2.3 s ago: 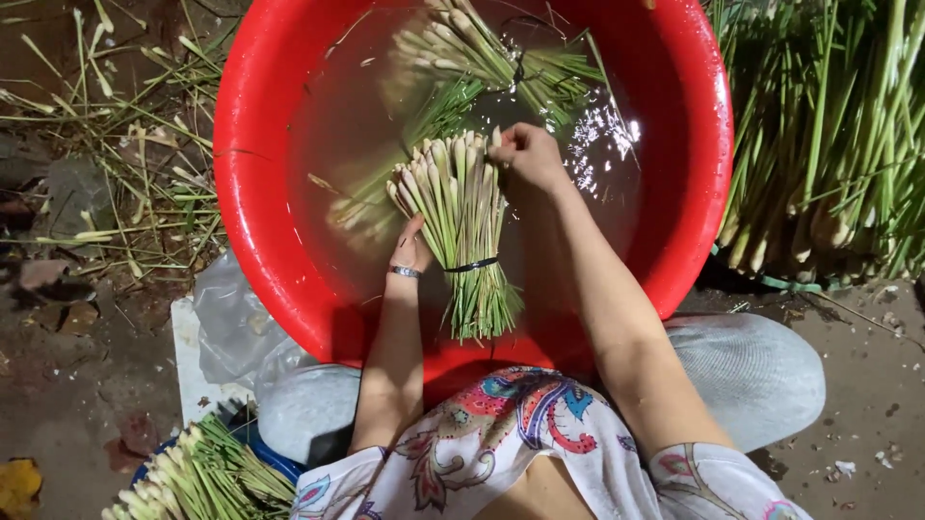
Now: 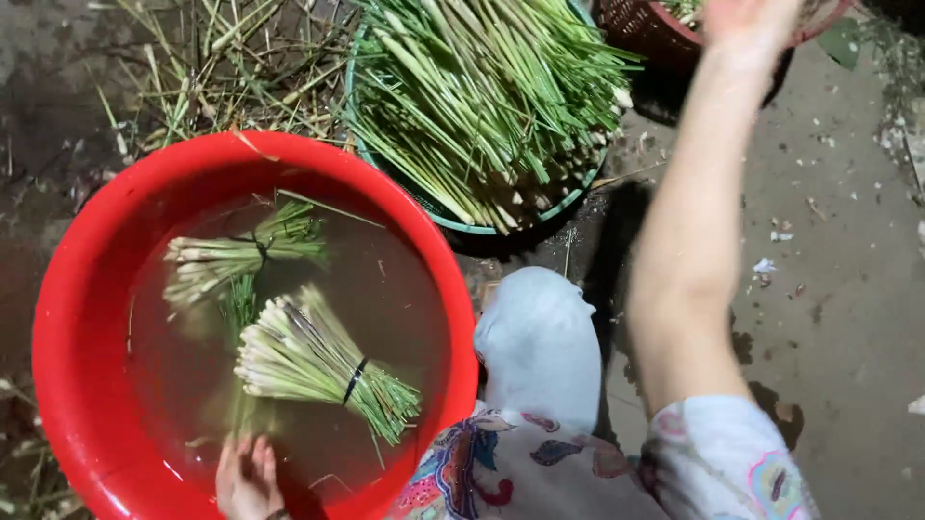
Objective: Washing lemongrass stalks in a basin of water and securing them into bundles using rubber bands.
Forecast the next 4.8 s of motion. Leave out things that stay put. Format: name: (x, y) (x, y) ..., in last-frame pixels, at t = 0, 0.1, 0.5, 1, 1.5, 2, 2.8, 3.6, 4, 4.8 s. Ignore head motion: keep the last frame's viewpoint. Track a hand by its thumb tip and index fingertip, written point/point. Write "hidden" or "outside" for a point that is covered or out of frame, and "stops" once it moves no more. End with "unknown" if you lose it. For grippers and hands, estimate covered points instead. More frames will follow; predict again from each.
lemongrass bundle tied with black band: (321, 364) (321, 364) (349, 370) (369, 358) (371, 355) (359, 371) (351, 376) (360, 368) (365, 362) (369, 363)
few loose lemongrass stalks: hidden hidden hidden hidden hidden hidden hidden (210, 456) (292, 449) (298, 461)
left hand: (234, 454)/(230, 442) (287, 401)/(270, 404) (366, 352)/(296, 393) (364, 370)/(347, 387) (374, 375)/(359, 371) (351, 375)/(305, 405) (315, 358)/(300, 353) (214, 358)/(194, 352) (324, 345)/(303, 341) (325, 353)/(305, 347)

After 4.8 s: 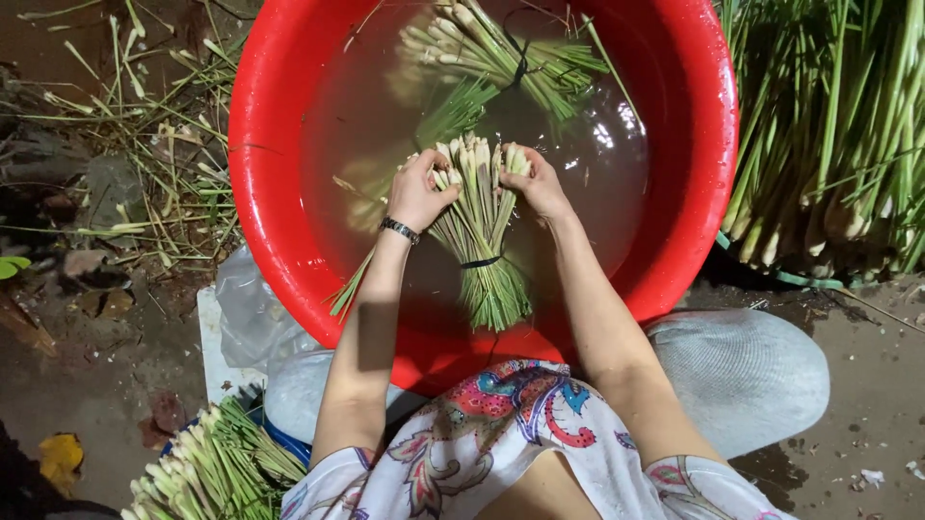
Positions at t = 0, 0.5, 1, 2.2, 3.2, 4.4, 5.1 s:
left hand: (456, 190)/(444, 169) (456, 190)/(444, 171) (457, 188)/(445, 168) (456, 184)/(457, 165) (457, 206)/(436, 208) (468, 179)/(371, 152) (427, 177)/(398, 131)
right hand: (496, 178)/(510, 145) (519, 181)/(508, 158) (495, 176)/(511, 168) (491, 191)/(529, 138) (456, 205)/(517, 146) (493, 217)/(504, 203) (497, 212)/(505, 199)

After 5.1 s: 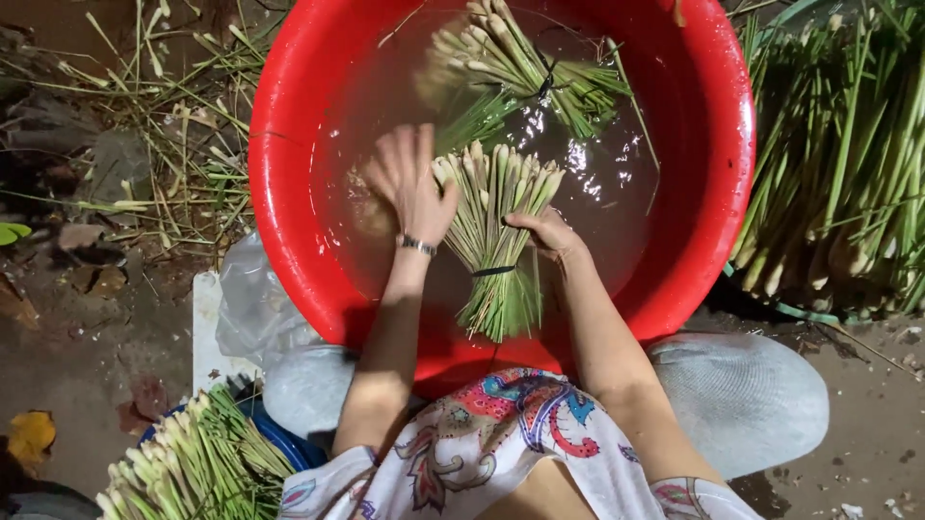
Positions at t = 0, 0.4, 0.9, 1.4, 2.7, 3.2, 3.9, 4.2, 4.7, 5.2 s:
few loose lemongrass stalks: hidden hidden hidden hidden hidden hidden hidden hidden (481, 161) (592, 171)
left hand: (448, 178)/(427, 129) (465, 177)/(469, 166) (442, 187)/(450, 161) (460, 173)/(457, 169) (450, 195)/(459, 165) (459, 180)/(459, 173) (440, 198)/(432, 181) (434, 198)/(443, 180) (428, 210)/(437, 185) (397, 249)/(398, 252)
right hand: (512, 220)/(519, 208) (514, 217)/(526, 200) (514, 215)/(525, 202) (543, 172)/(559, 175) (510, 198)/(561, 147) (515, 173)/(523, 165) (480, 211)/(495, 200) (470, 207)/(484, 184) (451, 132)/(457, 146) (570, 104)/(581, 108)

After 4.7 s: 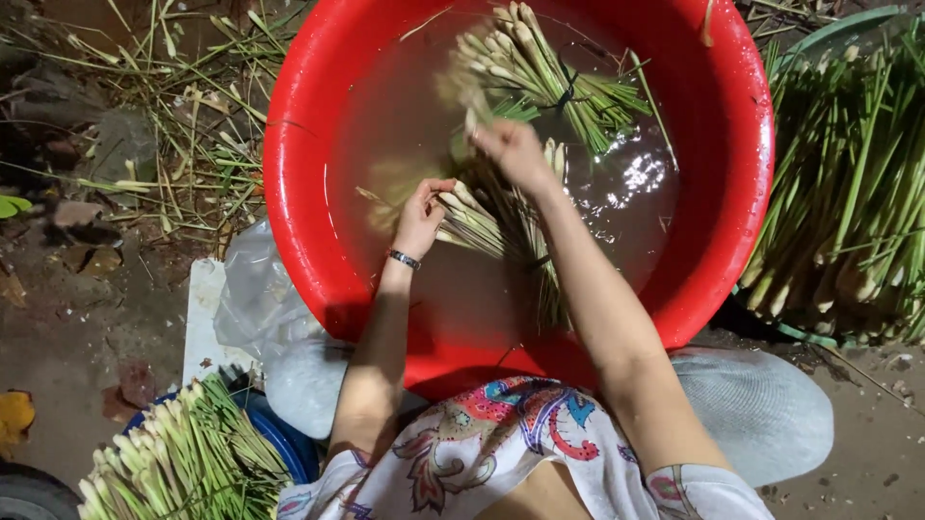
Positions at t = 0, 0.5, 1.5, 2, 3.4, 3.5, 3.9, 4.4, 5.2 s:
few loose lemongrass stalks: (499, 166) (608, 183) (566, 204) (562, 241) (573, 253) (581, 254) (591, 212) (569, 206) (586, 202)
left hand: (440, 211)/(451, 187) (402, 248)/(403, 252) (491, 216)/(450, 221) (475, 201)/(441, 194) (500, 210)/(477, 194) (515, 215)/(478, 192) (501, 206)/(483, 191) (510, 208)/(478, 192) (516, 262)/(483, 236)
right hand: (471, 135)/(476, 149) (592, 116)/(601, 121) (537, 202)/(552, 194) (540, 195)/(551, 203) (569, 187)/(579, 195) (577, 181)/(589, 198) (561, 199)/(581, 199) (540, 212)/(560, 207) (566, 175)/(569, 184)

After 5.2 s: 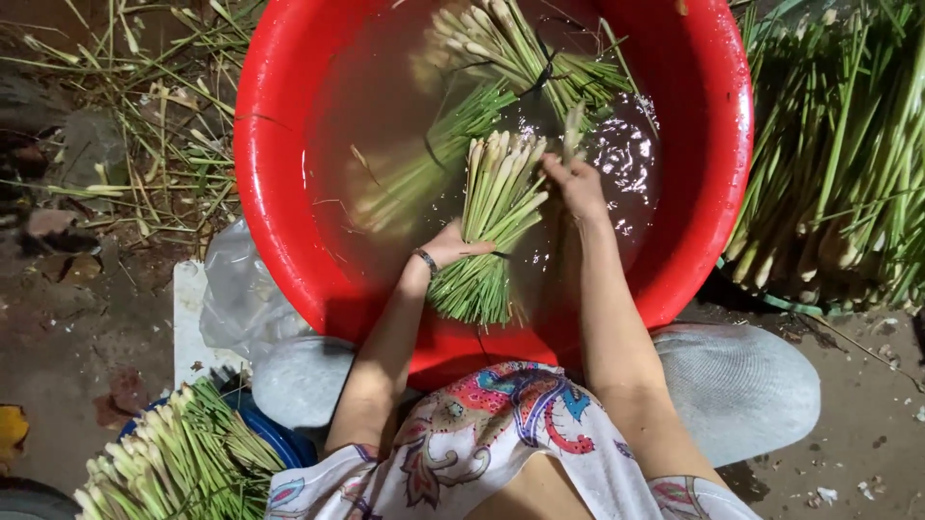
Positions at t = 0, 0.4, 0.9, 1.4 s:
few loose lemongrass stalks: (569, 181) (634, 176) (619, 185) (687, 93)
left hand: (503, 246)/(469, 222) (481, 241)/(462, 197) (496, 273)/(478, 226) (517, 218)/(487, 163)
right hand: (547, 153)/(552, 162) (661, 115)/(651, 122) (601, 156)/(607, 157) (660, 91)/(659, 97)

